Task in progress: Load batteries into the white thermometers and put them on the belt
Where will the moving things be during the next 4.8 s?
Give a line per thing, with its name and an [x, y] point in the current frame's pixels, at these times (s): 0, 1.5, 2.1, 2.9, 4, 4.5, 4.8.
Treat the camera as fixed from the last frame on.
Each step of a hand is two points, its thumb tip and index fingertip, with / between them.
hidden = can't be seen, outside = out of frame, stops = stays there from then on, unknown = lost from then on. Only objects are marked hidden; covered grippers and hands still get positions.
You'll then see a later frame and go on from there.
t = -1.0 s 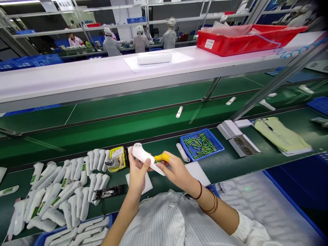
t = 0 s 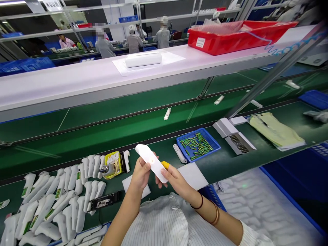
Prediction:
white thermometer: [151, 162] [106, 139] stops
white thermometer: [167, 113] hidden [144, 141] [148, 160] [153, 157] [151, 160] [151, 152]
pair of green batteries: hidden hidden [187, 138] [159, 167] hidden hidden hidden
right hand: [161, 168]/[157, 173] [192, 142]/[191, 144] [186, 131]/[185, 135] [158, 172]/[161, 168] [163, 172]/[160, 161] [163, 166]/[157, 167] [177, 152]/[173, 154]

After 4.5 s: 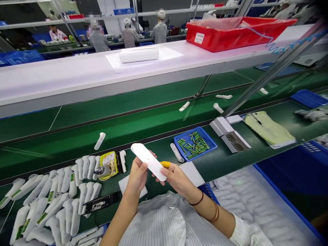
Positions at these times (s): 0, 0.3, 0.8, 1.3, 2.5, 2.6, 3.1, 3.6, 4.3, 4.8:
white thermometer: [148, 161] [159, 141] [160, 120] [131, 132] stops
white thermometer: [184, 106] [184, 106] [184, 106] [182, 103] [190, 141] [193, 146] [194, 156] [193, 159] [184, 152] [169, 149]
pair of green batteries: hidden hidden hidden [189, 148] [192, 152] [193, 157] [198, 164] [201, 165] hidden hidden
left hand: [147, 162]/[152, 153] [149, 140]/[155, 141] [154, 129]/[151, 124] [176, 112]/[175, 108] [185, 146]/[163, 132] [189, 151]/[166, 134] [195, 159]/[170, 139] [199, 163]/[174, 142] [188, 150]/[184, 146] [171, 137]/[174, 140]
right hand: [160, 169]/[154, 169] [174, 152]/[171, 153] [188, 148]/[186, 146] [189, 146]/[187, 147] [200, 158]/[194, 159] [201, 163]/[193, 164] [211, 158]/[207, 164] [199, 166]/[197, 162] [201, 159]/[191, 155] [182, 149]/[177, 153]

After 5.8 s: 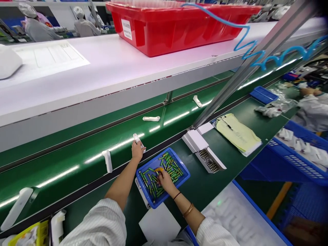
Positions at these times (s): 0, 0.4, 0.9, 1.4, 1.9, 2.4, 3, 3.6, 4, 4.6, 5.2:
white thermometer: [138, 141] [131, 145] [118, 200] hidden hidden hidden outside [112, 200] [96, 158] [74, 168] [74, 168]
white thermometer: [151, 119] [151, 119] [151, 119] [151, 119] [151, 119] [151, 119] [151, 119] [151, 119] [151, 119] [102, 142] [103, 204]
pair of green batteries: [158, 176] [160, 182] [160, 201] outside outside hidden hidden hidden hidden hidden hidden
pair of green batteries: hidden hidden hidden hidden hidden hidden hidden hidden hidden [151, 175] [158, 183]
left hand: [144, 146]/[141, 144] [141, 147]/[138, 144] [128, 164]/[122, 152] outside unknown
right hand: [159, 174]/[155, 171] [158, 176]/[157, 175] [162, 195]/[156, 188] outside outside unknown

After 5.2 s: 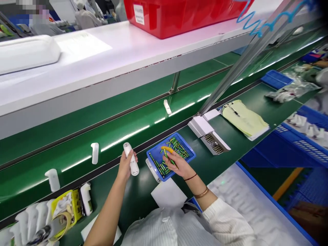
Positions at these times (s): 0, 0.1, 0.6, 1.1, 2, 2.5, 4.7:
white thermometer: [131, 159] [136, 167] hidden hidden [140, 245] [145, 231] [94, 154]
white thermometer: [167, 107] [167, 107] [167, 107] [167, 107] [167, 107] [167, 107] [125, 147]
pair of green batteries: [168, 157] [168, 164] [167, 232] [166, 238] [165, 237] hidden hidden
left hand: [133, 150]/[132, 151] [135, 155]/[137, 154] [139, 218]/[128, 178] outside/[129, 203] [135, 226]/[116, 191] [139, 210]/[123, 182] [127, 145]/[123, 139]
right hand: [167, 153]/[164, 152] [166, 158]/[163, 158] [174, 245]/[178, 243] outside/[172, 237] [174, 228]/[167, 224] [164, 226]/[154, 215] [157, 159]/[157, 158]

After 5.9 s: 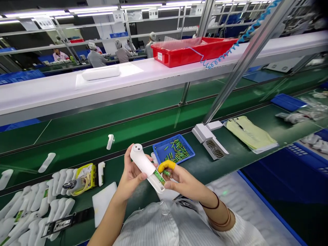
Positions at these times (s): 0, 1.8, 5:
white thermometer: [147, 167] [104, 163] [92, 150]
left hand: [146, 173]/[134, 146] [151, 164]/[150, 158] [116, 179]/[127, 178]

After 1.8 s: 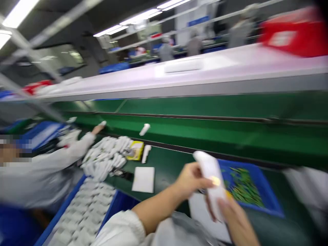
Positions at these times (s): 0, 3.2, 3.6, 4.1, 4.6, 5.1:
white thermometer: hidden [161, 173] [163, 170] [177, 178] [179, 176] [179, 174]
pair of green batteries: hidden [206, 178] [193, 180] [189, 196] [191, 191] [191, 189]
left hand: [219, 189]/[213, 177] [158, 167]/[166, 172] [172, 171]/[169, 159] [176, 180]/[167, 155] [178, 180]/[165, 151] [179, 179]/[164, 151]

